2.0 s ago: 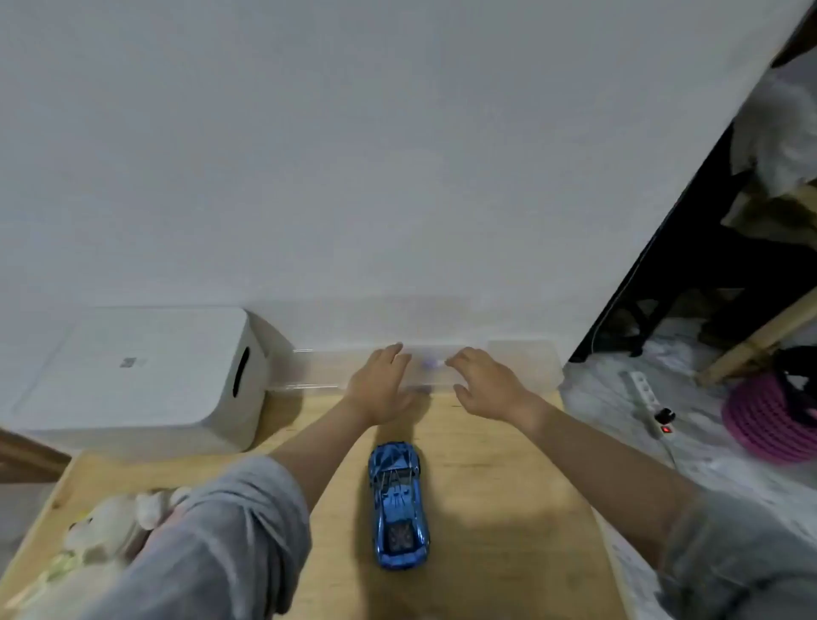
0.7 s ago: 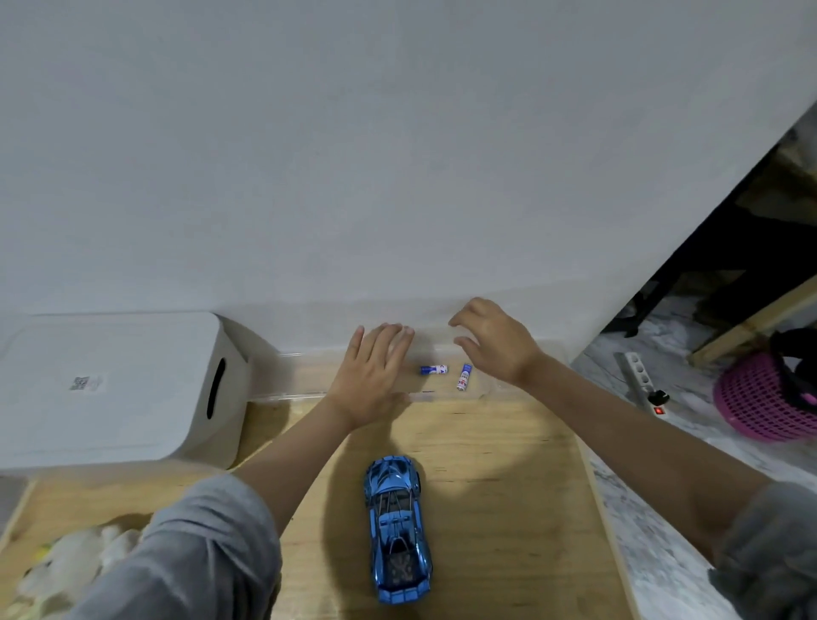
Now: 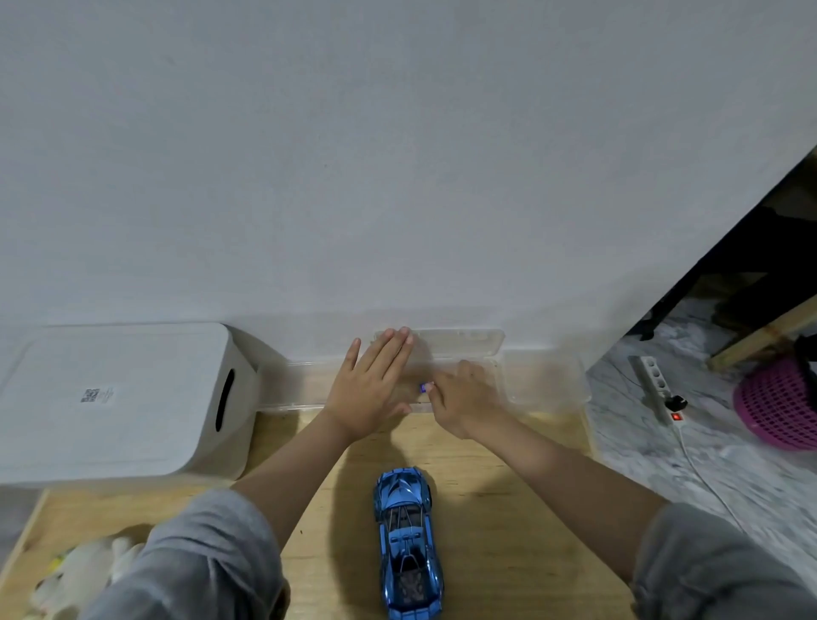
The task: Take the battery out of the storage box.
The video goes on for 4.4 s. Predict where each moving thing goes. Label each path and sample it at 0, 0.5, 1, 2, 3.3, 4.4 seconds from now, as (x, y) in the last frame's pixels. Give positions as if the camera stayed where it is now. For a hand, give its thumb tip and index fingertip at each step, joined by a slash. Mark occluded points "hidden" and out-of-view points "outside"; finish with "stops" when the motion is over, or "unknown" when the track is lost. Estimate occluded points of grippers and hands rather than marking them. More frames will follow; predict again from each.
bunch of three blue and white batteries: (426, 387) (405, 398) (408, 391) (474, 428) stops
long clear plastic box lid: (437, 343) (438, 343) (439, 343) (440, 345) (437, 352) (438, 372)
left hand: (405, 419)/(400, 339) (406, 419)/(402, 340) (402, 419)/(403, 341) (404, 421)/(401, 341) (405, 415)/(411, 356) (397, 420)/(409, 398)
right hand: (430, 384)/(435, 388) (410, 394)/(415, 409) (408, 389)/(417, 399) (474, 445)/(488, 421) (486, 370)/(471, 350) (490, 414)/(464, 394)

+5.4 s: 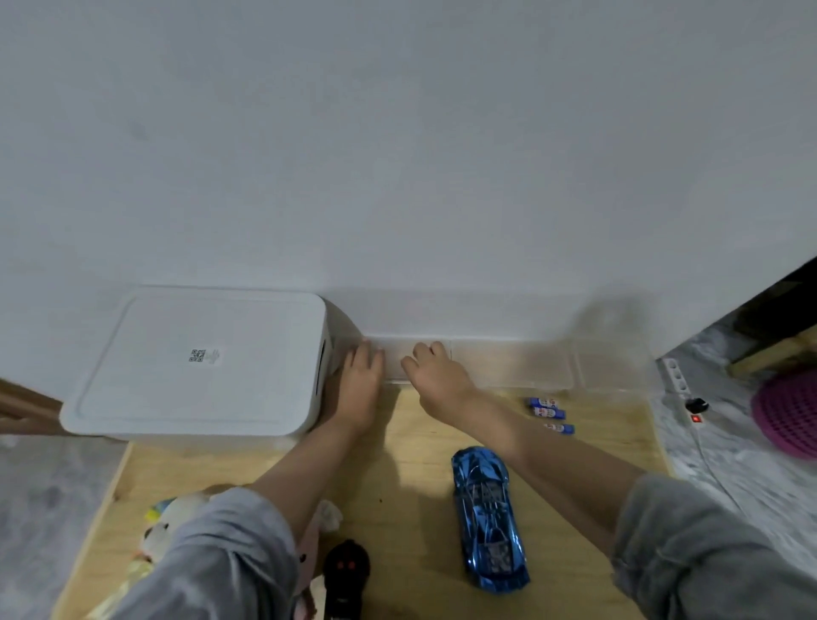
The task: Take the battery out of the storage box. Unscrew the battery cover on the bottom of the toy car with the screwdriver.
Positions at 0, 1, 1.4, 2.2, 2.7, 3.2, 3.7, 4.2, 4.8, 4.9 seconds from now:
blue toy car: (489, 518) (489, 518) (489, 518) (489, 518) (489, 518) (494, 514) (575, 522) (579, 486) (584, 449) (588, 450)
small black screwdriver: hidden (400, 383) (397, 382) (450, 366) (535, 464) (600, 508) (614, 487) (611, 450) (649, 413) (655, 411)
clear plastic box lid with latches: (393, 354) (396, 331) (399, 327) (401, 330) (399, 340) stops
left hand: (352, 417)/(371, 375) (380, 408)/(369, 328) (363, 383)/(368, 324) (367, 404)/(365, 341) (455, 439)/(429, 388) (520, 518)/(502, 450) (593, 515)/(576, 442) (603, 498)/(601, 434) (579, 449)/(560, 394) (580, 449)/(564, 397)
right hand: (440, 379)/(411, 362) (425, 344)/(429, 352) (412, 375)/(407, 382) (461, 376)/(451, 374) (524, 479)/(517, 470) (583, 532)/(577, 515) (597, 499)/(584, 499) (589, 460)/(574, 456) (631, 423)/(613, 409) (636, 425)/(630, 394)

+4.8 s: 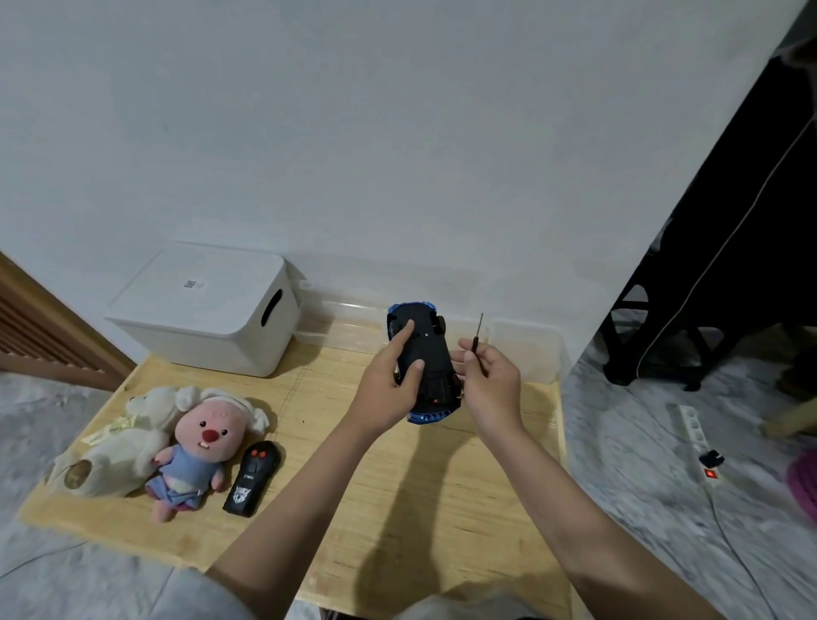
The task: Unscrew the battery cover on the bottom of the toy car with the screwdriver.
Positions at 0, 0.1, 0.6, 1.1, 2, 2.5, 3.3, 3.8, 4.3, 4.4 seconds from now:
blue toy car: (423, 362) (425, 362) (433, 356) (438, 357) (448, 360) (443, 361) (442, 363) (432, 362) (427, 364) (426, 366)
small black screwdriver: (476, 339) (480, 337) (481, 323) (480, 322) (480, 317) (469, 321) (457, 315) (453, 318) (447, 323) (445, 325)
left hand: (419, 361)/(413, 320) (420, 361)/(415, 323) (442, 371)/(421, 330) (448, 371)/(423, 327) (461, 377)/(433, 333) (458, 377)/(431, 333) (451, 377)/(428, 335) (437, 373)/(417, 336) (431, 373)/(412, 338) (431, 375)/(410, 340)
right hand: (472, 353)/(461, 342) (473, 353)/(475, 331) (472, 329)/(470, 312) (481, 307)/(481, 312) (492, 308)/(497, 291) (478, 315)/(478, 297) (461, 304)/(471, 285) (457, 308)/(469, 297) (453, 317)/(465, 307) (455, 321)/(457, 307)

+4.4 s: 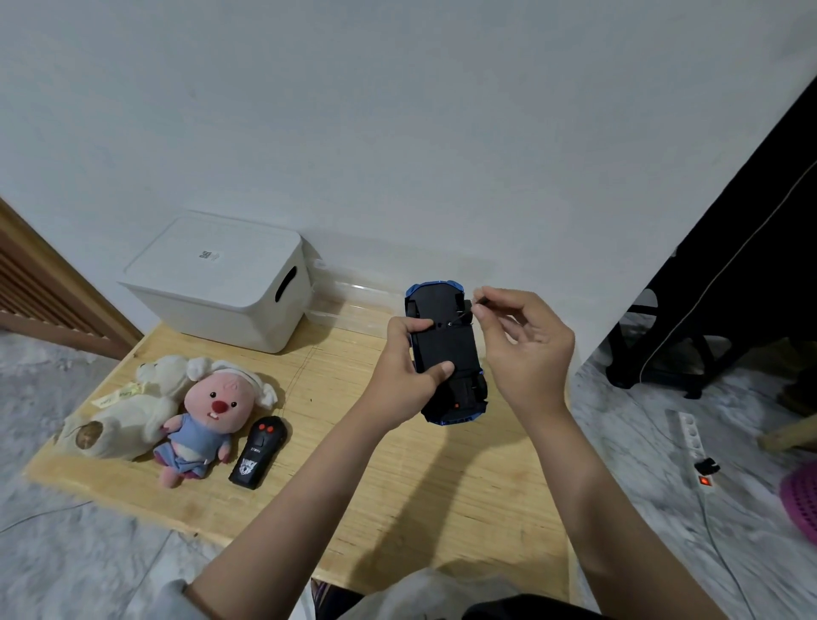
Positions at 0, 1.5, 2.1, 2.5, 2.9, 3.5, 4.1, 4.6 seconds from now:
blue toy car: (446, 352) (440, 356) (438, 363) (426, 380) (409, 400) (406, 405) (409, 388) (418, 390)
small black screwdriver: (471, 311) (464, 313) (471, 317) (506, 374) (495, 436) hidden hidden hidden
black battery cover: (446, 349) (446, 349) (446, 349) (446, 349) (446, 349) (446, 349) (353, 347) (394, 341)
left hand: (449, 361)/(430, 325) (443, 367)/(425, 332) (441, 373)/(424, 337) (430, 390)/(414, 355) (412, 407)/(401, 373) (409, 417)/(404, 381) (408, 401)/(408, 364) (418, 406)/(423, 358)
right hand: (479, 308)/(483, 293) (469, 315)/(479, 293) (480, 313)/(490, 303) (506, 374)/(518, 386) (500, 444)/(493, 442) (472, 409)/(471, 399) (433, 381)/(434, 373) (452, 374)/(456, 368)

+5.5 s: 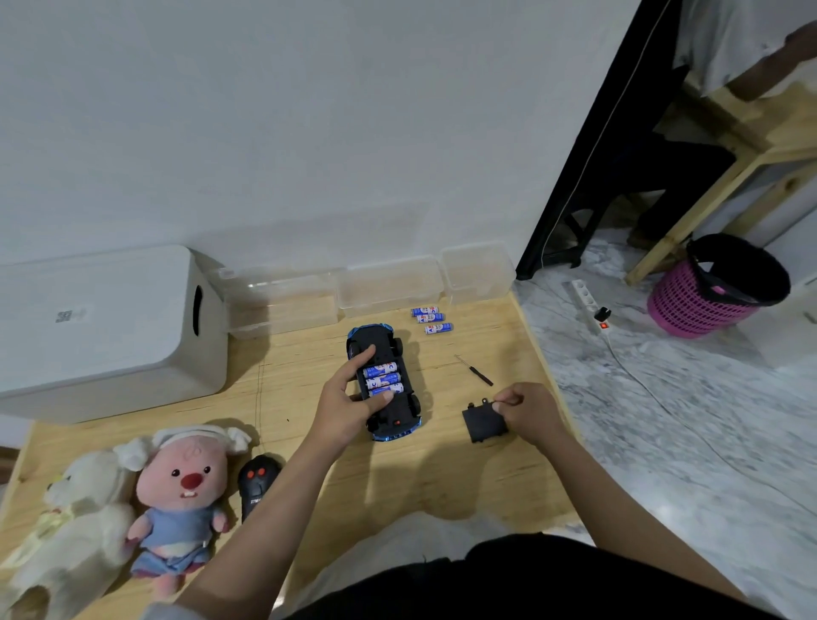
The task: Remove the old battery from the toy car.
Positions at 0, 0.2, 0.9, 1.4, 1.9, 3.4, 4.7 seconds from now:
blue toy car: (384, 382) (383, 381) (392, 369) (388, 360) (381, 352) (375, 350) (382, 373)
bunch of three blue and white batteries: (383, 380) (383, 380) (383, 380) (380, 362) (374, 355) (358, 346) (372, 358)
left hand: (390, 398)/(375, 348) (389, 396)/(374, 347) (401, 393)/(385, 331) (398, 388)/(377, 323) (397, 381)/(370, 315) (400, 389)/(369, 315) (387, 403)/(379, 341)
right hand: (496, 405)/(496, 403) (497, 404)/(495, 402) (413, 360)/(408, 352) (390, 341)/(402, 343) (418, 326)/(409, 336) (373, 339)/(383, 335) (392, 365)/(362, 351)

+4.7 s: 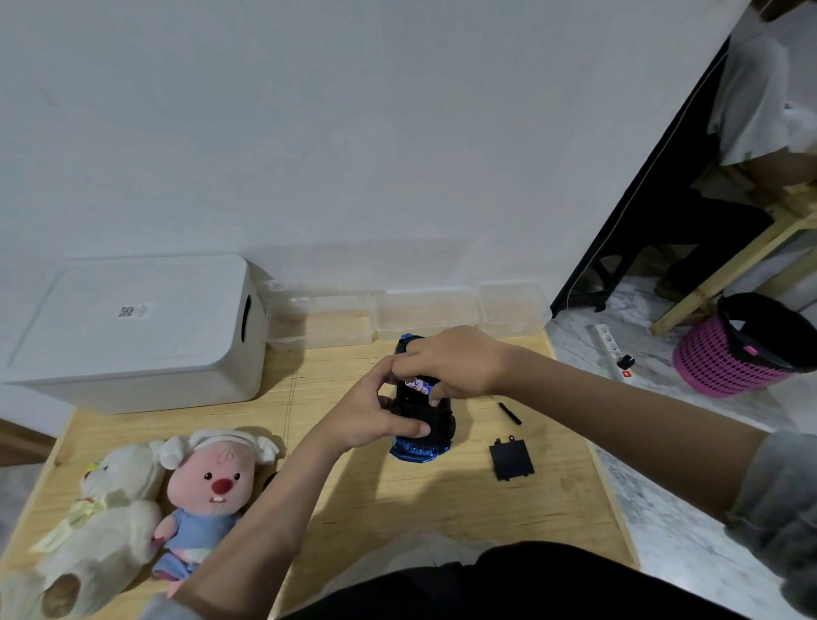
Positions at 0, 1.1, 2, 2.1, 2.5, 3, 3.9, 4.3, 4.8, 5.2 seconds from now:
blue toy car: (420, 400) (412, 429) (417, 436) stops
bunch of three blue and white batteries: (419, 385) (482, 422) (520, 356) (520, 360) (531, 325) (523, 305) (511, 301) stops
small clear plastic box lid: (513, 302) (513, 302) (519, 292) (518, 293) (523, 272) (525, 266) (520, 288) (522, 295) stops
left hand: (426, 432)/(420, 368) (420, 468)/(397, 388) (498, 329)/(500, 288) (494, 329)/(499, 291) (479, 337)/(495, 279) (496, 347)/(495, 271) (488, 331)/(500, 306) (487, 340)/(495, 323) (495, 325)/(495, 324) (475, 334)/(475, 303)
right hand: (431, 393)/(403, 376) (468, 387)/(470, 398) (516, 321)/(520, 332) (515, 321)/(520, 336) (531, 282)/(533, 296) (542, 291)/(536, 291) (529, 321)/(521, 303) (519, 335)/(516, 315) (524, 331)/(517, 316) (524, 349)/(513, 332)

